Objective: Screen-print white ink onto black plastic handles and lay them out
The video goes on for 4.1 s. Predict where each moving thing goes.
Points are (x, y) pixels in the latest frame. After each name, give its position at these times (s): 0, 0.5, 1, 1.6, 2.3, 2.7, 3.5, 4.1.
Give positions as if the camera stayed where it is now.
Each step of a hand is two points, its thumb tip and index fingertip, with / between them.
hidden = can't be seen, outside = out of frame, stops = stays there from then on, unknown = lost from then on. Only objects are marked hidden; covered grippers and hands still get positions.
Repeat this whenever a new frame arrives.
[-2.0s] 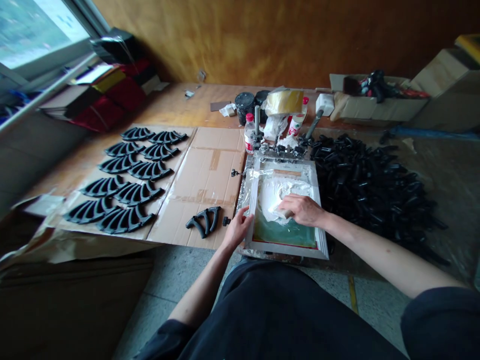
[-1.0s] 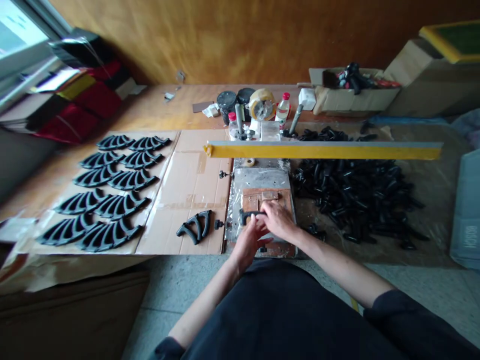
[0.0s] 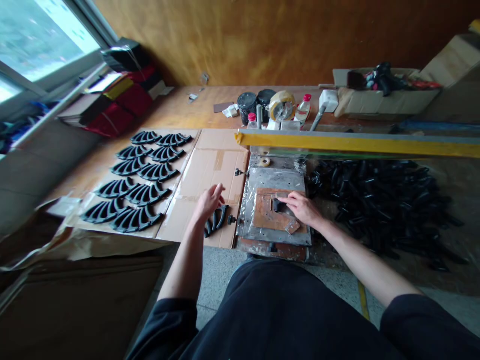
aluminium screen-printing frame: (330, 146) (296, 202) (289, 204) (290, 204) (330, 154) (325, 148) stops
small ink-covered squeegee: (291, 127) (291, 127) (281, 195) (287, 207) (290, 137) stops
fan-shaped bunch of black handles: (215, 220) (215, 220) (215, 220) (215, 220) (215, 220) (215, 220) (197, 213) (197, 205)
black plastic handle: (223, 215) (223, 215) (223, 215) (223, 215) (223, 215) (223, 215) (216, 213) (215, 210)
black plastic handle: (282, 205) hidden hidden hidden (282, 204) (258, 200) (197, 204) (196, 197)
left hand: (221, 186)/(224, 191) (243, 195)/(253, 192) (257, 213)/(253, 205) (256, 213)/(254, 206) (239, 152)/(257, 151) (263, 207)/(271, 211) (194, 225)/(197, 235) (194, 216)/(191, 225)
right hand: (291, 203)/(282, 200) (332, 176)/(326, 173) (286, 197)/(281, 198) (292, 207)/(284, 209) unknown

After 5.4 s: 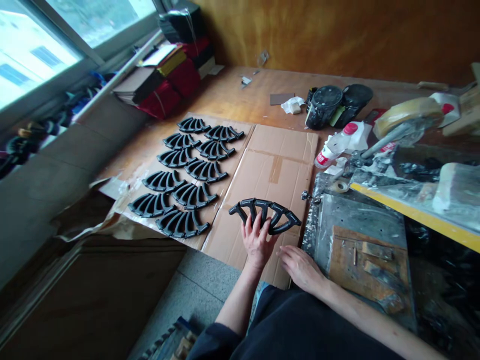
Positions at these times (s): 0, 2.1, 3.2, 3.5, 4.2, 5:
fan-shaped bunch of black handles: (265, 214) (277, 227) (277, 227) (277, 227) (267, 218) (256, 218)
black plastic handle: (276, 216) hidden (281, 226) (281, 226) (278, 219) (336, 247)
black plastic handle: (287, 224) hidden (302, 240) stops
white tissue: hidden outside (373, 285) (360, 283) (353, 291) (359, 283)
right hand: (284, 263)/(277, 255) outside (376, 290)/(370, 282) (352, 278)/(346, 264) (364, 295)/(343, 276) (359, 273)/(352, 269)

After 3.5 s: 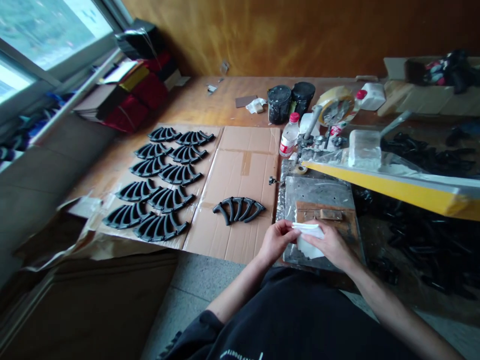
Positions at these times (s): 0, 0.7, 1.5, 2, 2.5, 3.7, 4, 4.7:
fan-shaped bunch of black handles: (239, 209) (239, 206) (230, 208) stops
black plastic handle: (247, 209) (248, 205) (285, 212) (292, 215) (292, 215) (256, 216) (256, 212) (254, 208)
white tissue: (309, 238) (302, 244) (300, 234) (295, 226) (295, 228) (315, 251) (309, 250) (303, 251)
left hand: (300, 230)/(296, 230) (249, 211)/(247, 209) (289, 226)/(283, 217) (299, 232)/(296, 225) (299, 231)/(296, 226) (260, 223)/(258, 219) (263, 227)/(262, 221) (262, 218)/(260, 213)
right hand: (303, 236)/(301, 228) (308, 244)/(296, 237) (299, 226)/(296, 225) (297, 219)/(291, 221) (300, 221)/(293, 225) (311, 241)/(313, 244) (305, 240)/(307, 243) (298, 242)/(301, 245)

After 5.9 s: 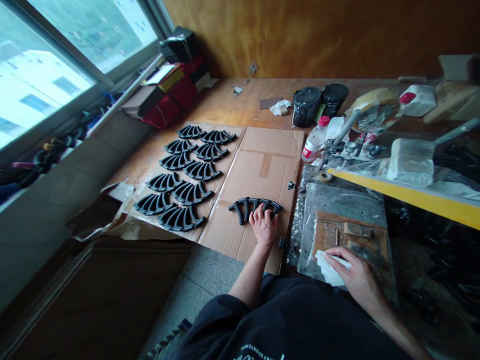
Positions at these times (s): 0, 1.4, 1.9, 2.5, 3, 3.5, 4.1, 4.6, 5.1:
fan-shaped bunch of black handles: (255, 208) (253, 208) (255, 208) (258, 198) (253, 168) (254, 132) (247, 134) stops
left hand: (275, 216)/(271, 212) (262, 220)/(260, 213) (265, 221)/(259, 212) (263, 213)/(261, 203) (257, 181)/(256, 172) (257, 143)/(255, 137) (254, 154)/(250, 144) (253, 183)/(250, 175) (267, 219)/(260, 213)

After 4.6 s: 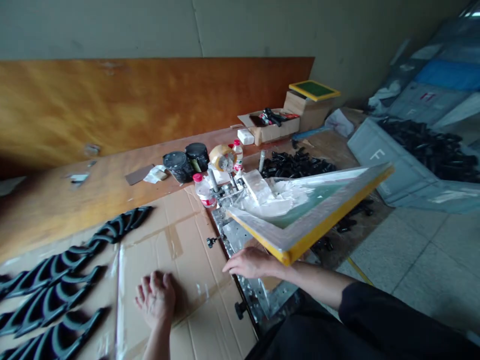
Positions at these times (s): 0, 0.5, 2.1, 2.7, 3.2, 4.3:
aluminium screen-printing frame: (300, 203) (300, 203) (277, 233) (274, 236) (275, 236) (286, 237)
small ink-covered squeegee: (257, 188) (257, 188) (257, 188) (280, 230) (286, 239) (297, 214)
left hand: (167, 276)/(157, 270) (209, 300)/(198, 301) (261, 260)/(257, 251) (261, 265)/(250, 258) (260, 266)/(250, 258) (262, 262)/(253, 253)
right hand: (229, 271)/(223, 272) (329, 219)/(320, 217) (305, 202)/(301, 203) (280, 229)/(279, 228) (278, 239)/(278, 238) (273, 200)/(265, 188)

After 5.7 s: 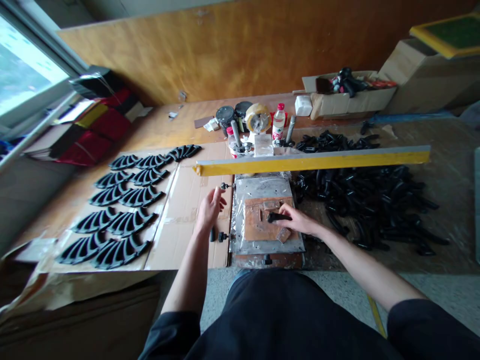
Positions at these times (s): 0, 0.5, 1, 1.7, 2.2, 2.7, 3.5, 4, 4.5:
aluminium screen-printing frame: (300, 160) (288, 201) (284, 209) (278, 211) (278, 212) (299, 157) (298, 162) (298, 162) (281, 212)
small ink-covered squeegee: (263, 145) (263, 145) (263, 145) (274, 222) (264, 201) (262, 145) stops
black plastic handle: (277, 217) hidden hidden hidden hidden (273, 212) hidden hidden (200, 235)

